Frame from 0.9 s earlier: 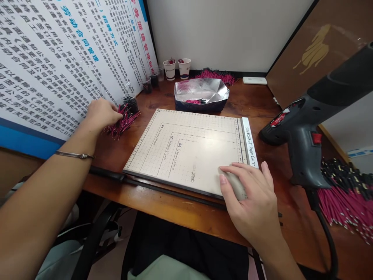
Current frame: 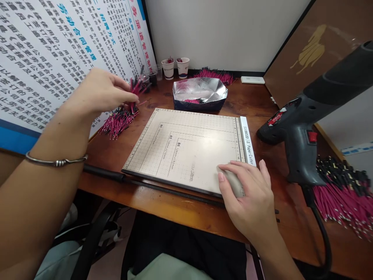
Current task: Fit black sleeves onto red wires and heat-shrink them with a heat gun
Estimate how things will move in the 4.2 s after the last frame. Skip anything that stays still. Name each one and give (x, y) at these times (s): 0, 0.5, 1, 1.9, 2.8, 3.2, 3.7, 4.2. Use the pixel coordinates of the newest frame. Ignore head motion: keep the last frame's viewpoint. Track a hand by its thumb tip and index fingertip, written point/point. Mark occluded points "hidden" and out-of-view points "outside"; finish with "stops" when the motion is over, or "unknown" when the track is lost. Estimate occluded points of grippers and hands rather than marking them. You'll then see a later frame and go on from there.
bunch of red wires with black sleeves: (135, 90) (211, 141) (210, 148) (209, 150) stops
red wire with black sleeve: hidden hidden hidden hidden (195, 140) (198, 141) (208, 143) (204, 144)
left hand: (137, 99)/(130, 96) (209, 146)/(207, 149) (203, 150)/(210, 152) (202, 154)/(208, 148) (180, 131)/(185, 134) (185, 138)/(184, 138) (196, 138)/(194, 142) (189, 141)/(187, 142)
right hand: (220, 176)/(218, 172) (232, 163)/(233, 151) (210, 156)/(206, 140) (216, 158)/(207, 138) (224, 146)/(221, 151) (225, 148)/(223, 153) (221, 144)/(219, 148) (221, 145)/(219, 149)

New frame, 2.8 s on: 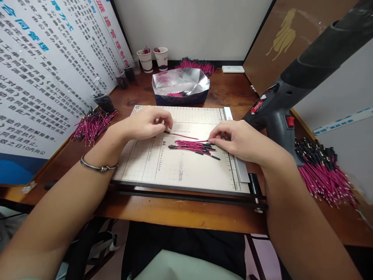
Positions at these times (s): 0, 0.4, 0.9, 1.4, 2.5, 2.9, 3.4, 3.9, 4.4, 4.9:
red wire with black sleeve: (181, 136) (184, 137) (194, 138) (191, 140) (192, 137) (193, 136) (192, 136) (194, 137) (195, 136) (197, 128)
left hand: (164, 128)/(170, 131) (170, 135)/(169, 136) (182, 134)/(181, 138) (174, 138)/(173, 139) (178, 132)/(176, 135) (178, 133)/(176, 135) (178, 133)/(176, 135) (178, 134)/(177, 136) (181, 132)/(178, 136) (181, 126)/(180, 129)
right hand: (211, 139)/(209, 144) (212, 141)/(210, 146) (208, 138)/(207, 142) (208, 138)/(206, 142) (208, 139)/(204, 143) (207, 138)/(206, 141) (208, 138)/(207, 142) (208, 138)/(207, 143) (208, 137)/(208, 142) (211, 130)/(209, 132)

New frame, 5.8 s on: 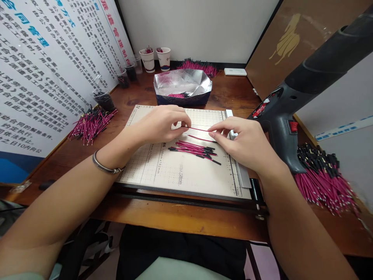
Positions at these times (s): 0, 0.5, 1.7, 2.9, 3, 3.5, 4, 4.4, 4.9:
red wire with black sleeve: (198, 129) (198, 130) (199, 131) (199, 133) (198, 131) (212, 117) (231, 124) (226, 132) (199, 136)
left hand: (186, 127)/(187, 130) (186, 128)/(186, 131) (186, 129)/(186, 132) (187, 130)/(188, 133) (189, 132)/(191, 131) (187, 130)/(186, 133) (195, 135)/(194, 134) (202, 139)/(201, 143) (185, 135)/(179, 139)
right hand: (213, 132)/(206, 135) (212, 133)/(206, 137) (213, 134)/(209, 137) (213, 136)/(209, 140) (214, 134)/(211, 139) (228, 126)/(224, 130) (212, 134)/(211, 138) (203, 136)/(202, 140) (212, 142)/(212, 126)

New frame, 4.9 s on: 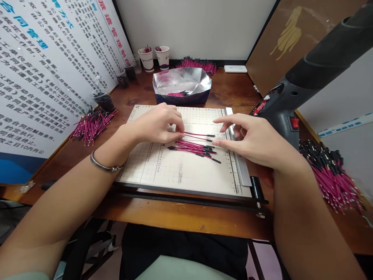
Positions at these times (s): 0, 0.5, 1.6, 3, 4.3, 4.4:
pair of red wires with black sleeves: hidden hidden hidden (200, 119) (203, 126) (203, 131)
left hand: (184, 134)/(179, 138) (169, 149)/(168, 145) (180, 149)/(178, 152) (204, 135)/(197, 132) (196, 126)/(195, 130) (196, 130)/(195, 133)
right hand: (212, 141)/(211, 124) (209, 144)/(210, 147) (199, 148)/(199, 155) (210, 128)/(209, 134) (208, 132)/(206, 116) (208, 134)/(205, 122)

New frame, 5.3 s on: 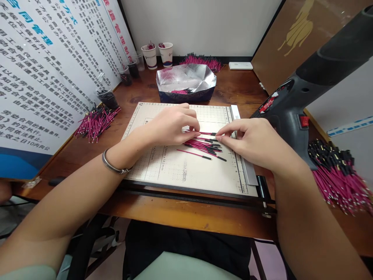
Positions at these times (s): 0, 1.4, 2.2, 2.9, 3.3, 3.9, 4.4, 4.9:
left hand: (198, 132)/(195, 137) (173, 132)/(181, 134) (178, 136)/(177, 138) (180, 136)/(178, 137) (180, 135)/(178, 138) (183, 129)/(177, 134) (184, 124)/(170, 128) (192, 139)/(189, 138)
right hand: (220, 137)/(216, 142) (219, 137)/(217, 140) (219, 138)/(216, 142) (219, 138)/(217, 143) (220, 139)/(216, 144) (219, 136)/(218, 142) (219, 136)/(217, 142) (215, 151)/(216, 154)

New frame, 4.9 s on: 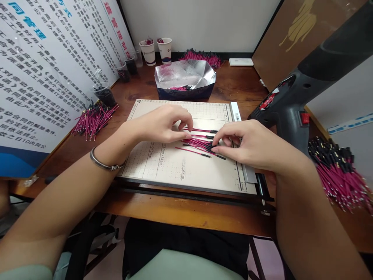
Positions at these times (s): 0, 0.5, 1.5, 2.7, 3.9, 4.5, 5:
red wire with black sleeve: hidden hidden hidden (200, 149) (201, 148) (200, 118) (206, 131)
left hand: (191, 136)/(188, 135) (189, 145)/(185, 144) (191, 145)/(189, 150) (188, 150)/(185, 150) (190, 148)/(183, 150) (211, 129)/(211, 133) (203, 140)/(199, 145)
right hand: (214, 148)/(215, 151) (217, 143)/(216, 150) (215, 144)/(213, 152) (214, 145)/(215, 154) (213, 145)/(213, 154) (214, 124)/(214, 131) (225, 116)/(224, 121)

